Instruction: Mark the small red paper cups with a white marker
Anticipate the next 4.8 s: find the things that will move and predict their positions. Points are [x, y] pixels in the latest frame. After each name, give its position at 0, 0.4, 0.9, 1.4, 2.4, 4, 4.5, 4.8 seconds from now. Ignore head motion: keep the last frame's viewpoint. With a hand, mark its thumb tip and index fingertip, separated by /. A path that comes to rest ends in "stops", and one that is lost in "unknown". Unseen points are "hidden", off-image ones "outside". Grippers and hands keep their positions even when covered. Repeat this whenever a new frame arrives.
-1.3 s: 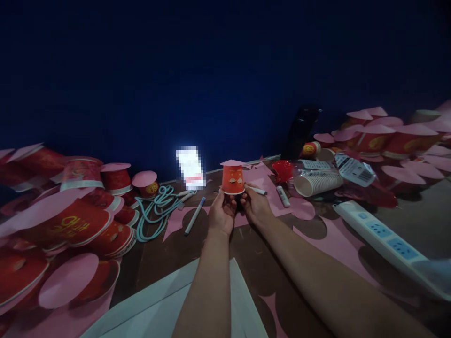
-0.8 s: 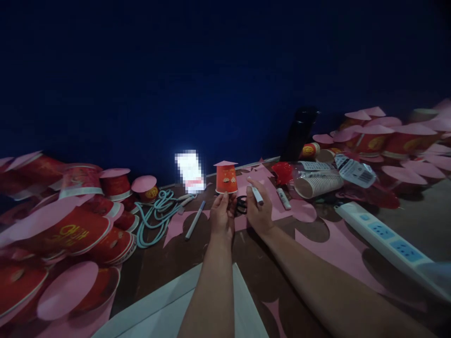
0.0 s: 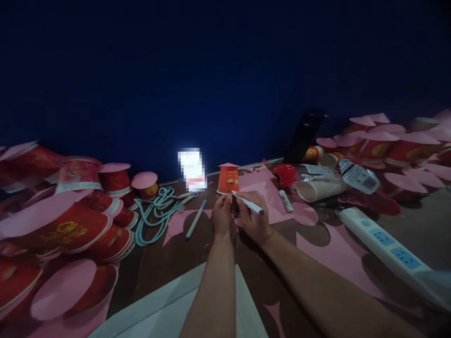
white marker: [250, 205] [249, 204] [249, 203] [252, 204] [250, 203] [247, 211] [244, 214] [243, 214]
right hand: [241, 202]/[235, 196] [240, 202]/[235, 195] [241, 203]/[235, 195] [242, 202]/[237, 197] [241, 201]/[236, 195] [241, 211]/[236, 202] [238, 214]/[233, 203] [238, 214]/[233, 203]

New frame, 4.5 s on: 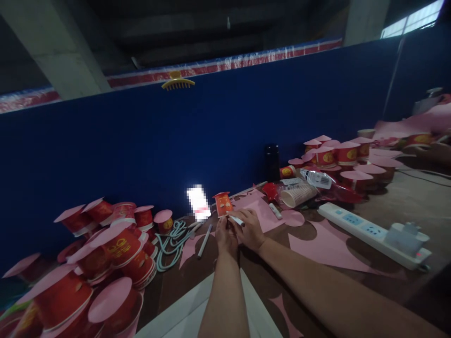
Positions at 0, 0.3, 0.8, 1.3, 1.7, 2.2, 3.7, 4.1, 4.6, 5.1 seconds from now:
white marker: [236, 220] [235, 220] [245, 211] [243, 211] [239, 217] stops
right hand: [232, 220]/[227, 213] [231, 220]/[227, 213] [240, 211]/[236, 204] [239, 212]/[234, 206] [234, 218]/[230, 211] stops

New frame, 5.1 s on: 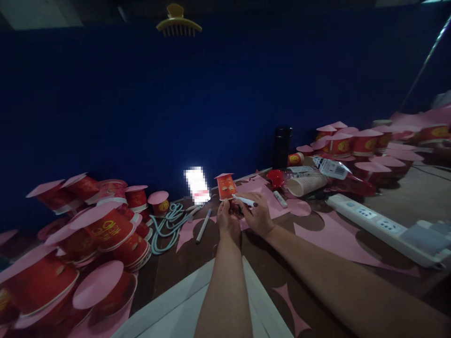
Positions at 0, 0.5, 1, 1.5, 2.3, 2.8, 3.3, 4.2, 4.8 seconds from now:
red paper cup with pink paper top: [226, 187] [226, 187] [226, 187] [222, 186] [242, 184] [242, 184] [248, 184] [242, 183] [227, 186]
white marker: [245, 200] [245, 201] [244, 201] [255, 195] [262, 194] [262, 194] [264, 193] [261, 190] [254, 194]
left hand: [227, 199]/[227, 200] [227, 199]/[227, 200] [227, 200]/[227, 201] [225, 200]/[225, 199] [250, 198]/[249, 197] [240, 198]/[240, 197] [247, 197]/[247, 196] [243, 195]/[243, 195] [228, 199]/[228, 196]
right hand: [239, 202]/[235, 196] [239, 203]/[234, 196] [238, 203]/[235, 198] [247, 193]/[243, 189] [248, 190]/[253, 196] [248, 191]/[251, 195] [250, 190]/[256, 195] [248, 188]/[248, 190] [247, 188]/[246, 183]

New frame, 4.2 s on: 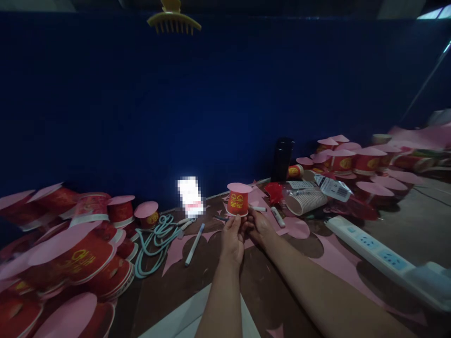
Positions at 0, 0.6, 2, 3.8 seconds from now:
red paper cup with pink paper top: [238, 200] [222, 201] [228, 202] [221, 208]
white marker: [259, 208] [251, 213] [251, 211] [241, 216]
left hand: [239, 215]/[239, 214] [222, 216]/[222, 214] [223, 215]/[227, 211] [225, 212]/[230, 212]
right hand: [244, 205]/[244, 207] [244, 208]/[243, 199] [242, 206]/[239, 203] [235, 214]/[237, 202]

